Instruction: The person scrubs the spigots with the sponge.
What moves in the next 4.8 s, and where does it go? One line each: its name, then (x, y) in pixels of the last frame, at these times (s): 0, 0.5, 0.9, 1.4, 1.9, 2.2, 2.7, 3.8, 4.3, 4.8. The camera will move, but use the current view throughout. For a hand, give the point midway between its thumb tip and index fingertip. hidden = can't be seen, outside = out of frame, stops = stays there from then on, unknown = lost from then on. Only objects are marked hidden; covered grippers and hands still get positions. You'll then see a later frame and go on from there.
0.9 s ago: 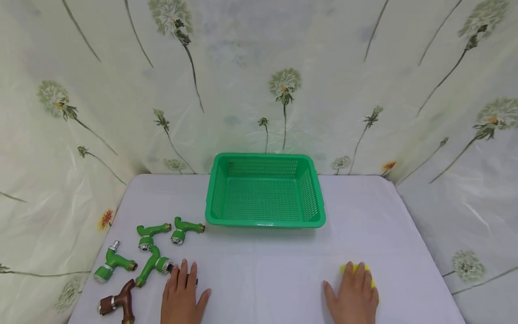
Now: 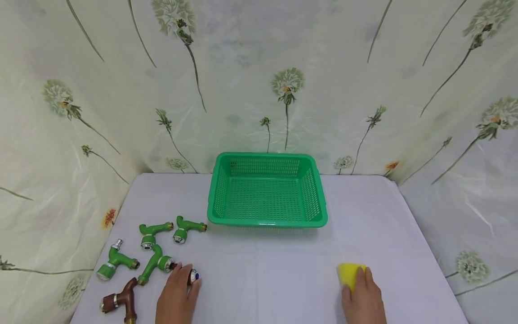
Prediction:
brown spigot: (186, 276) (193, 276) (223, 277) (237, 287) (234, 290) (226, 284) (227, 279) (215, 281) (210, 297) (217, 291)
yellow sponge: (350, 275) (337, 272) (287, 268) (249, 278) (268, 272) (264, 271) (263, 272) (260, 274) (265, 275) (258, 279)
left hand: (209, 269) (213, 258) (231, 247) (247, 251) (250, 250) (249, 249) (248, 248) stops
right hand: (361, 273) (346, 268) (297, 262) (258, 282) (275, 269) (273, 269) (272, 272) (267, 277) (269, 276) (265, 282)

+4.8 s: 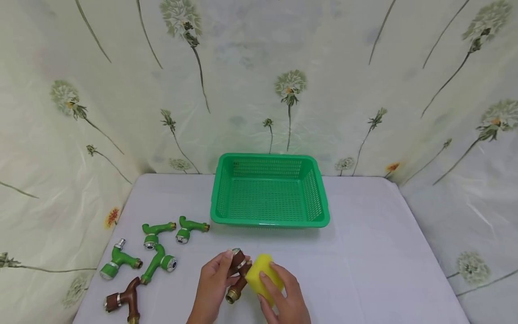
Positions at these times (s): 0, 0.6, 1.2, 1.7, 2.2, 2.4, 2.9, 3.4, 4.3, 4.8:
brown spigot: (240, 273) (238, 270) (237, 269) (236, 269) (243, 270) (247, 271) (245, 269) (244, 270) (243, 283) (243, 275)
yellow sponge: (263, 276) (257, 285) (257, 284) (255, 288) (261, 287) (264, 287) (266, 281) (260, 289) (261, 275) (254, 300)
left hand: (247, 247) (245, 246) (242, 245) (240, 248) (249, 250) (250, 253) (247, 256) (244, 258) (248, 264) (245, 263)
right hand: (269, 281) (265, 292) (265, 290) (265, 294) (268, 292) (271, 290) (274, 286) (266, 291) (266, 282) (259, 299)

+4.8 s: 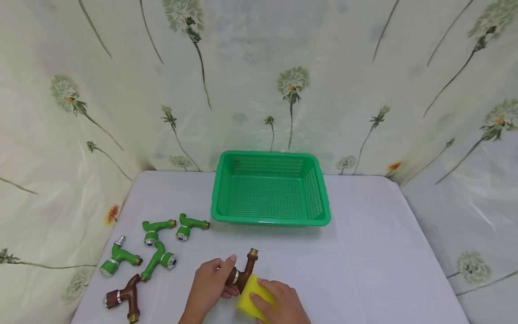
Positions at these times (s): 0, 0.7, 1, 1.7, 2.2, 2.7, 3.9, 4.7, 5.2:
brown spigot: (244, 274) (243, 275) (242, 276) (242, 277) (250, 284) (247, 272) (249, 274) (258, 282) (257, 285)
yellow sponge: (255, 298) (253, 298) (243, 305) (260, 285) (283, 265) (287, 262) (268, 284) (276, 268) (277, 270)
left hand: (245, 261) (244, 263) (242, 263) (243, 264) (252, 269) (255, 270) (262, 268) (262, 261) (264, 265)
right hand: (260, 298) (255, 306) (245, 313) (263, 293) (286, 269) (292, 264) (274, 281) (283, 265) (283, 268)

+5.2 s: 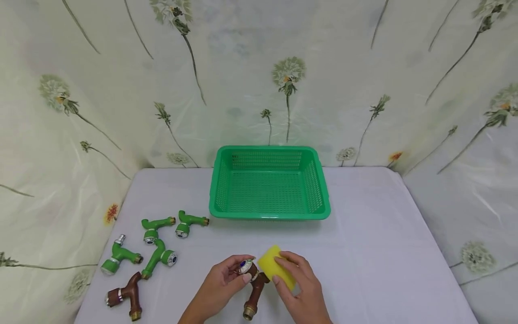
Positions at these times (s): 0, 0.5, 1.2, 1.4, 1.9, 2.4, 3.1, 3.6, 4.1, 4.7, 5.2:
brown spigot: (256, 282) (259, 287) (252, 292) (248, 287) (256, 285) (261, 284) (260, 275) (252, 270) (249, 268) (249, 269) (252, 278)
yellow sponge: (275, 266) (276, 270) (267, 277) (265, 278) (274, 270) (276, 272) (278, 273) (269, 280) (268, 276) (273, 272) (266, 266)
left hand: (262, 261) (265, 266) (263, 266) (263, 264) (265, 268) (264, 270) (264, 258) (259, 254) (255, 252) (252, 247) (257, 253)
right hand: (282, 264) (283, 269) (273, 281) (271, 282) (281, 271) (284, 264) (288, 261) (276, 273) (277, 272) (278, 270) (275, 266)

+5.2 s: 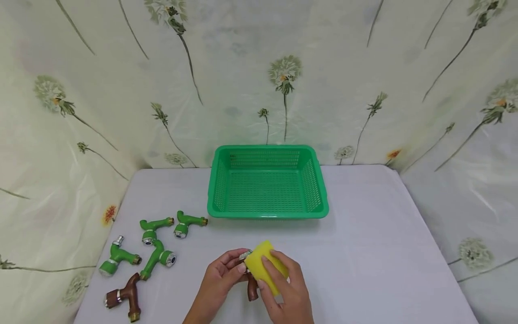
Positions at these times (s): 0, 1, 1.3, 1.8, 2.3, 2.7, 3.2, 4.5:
brown spigot: (250, 277) (245, 260) (243, 266) (241, 261) (239, 261) (237, 259) (246, 265) (246, 267)
yellow sponge: (265, 265) (262, 280) (276, 273) (268, 277) (271, 273) (275, 269) (278, 267) (283, 263)
left hand: (256, 252) (253, 252) (246, 247) (242, 242) (240, 243) (238, 240) (247, 244) (249, 248)
right hand: (274, 265) (267, 282) (283, 270) (273, 282) (275, 278) (283, 269) (288, 257) (291, 257)

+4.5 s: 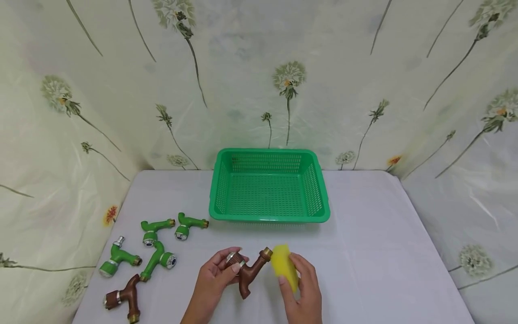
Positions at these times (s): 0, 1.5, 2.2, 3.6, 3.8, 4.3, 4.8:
brown spigot: (247, 270) (255, 271) (260, 272) (256, 268) stops
yellow sponge: (284, 266) (285, 256) (298, 253) (290, 272) (294, 273) (298, 269) (287, 272)
left hand: (250, 251) (268, 268) (271, 272) (264, 265) (264, 265) (258, 261) (257, 260)
right hand: (292, 261) (288, 262) (300, 256) (301, 263) (304, 264) (307, 260) (296, 264)

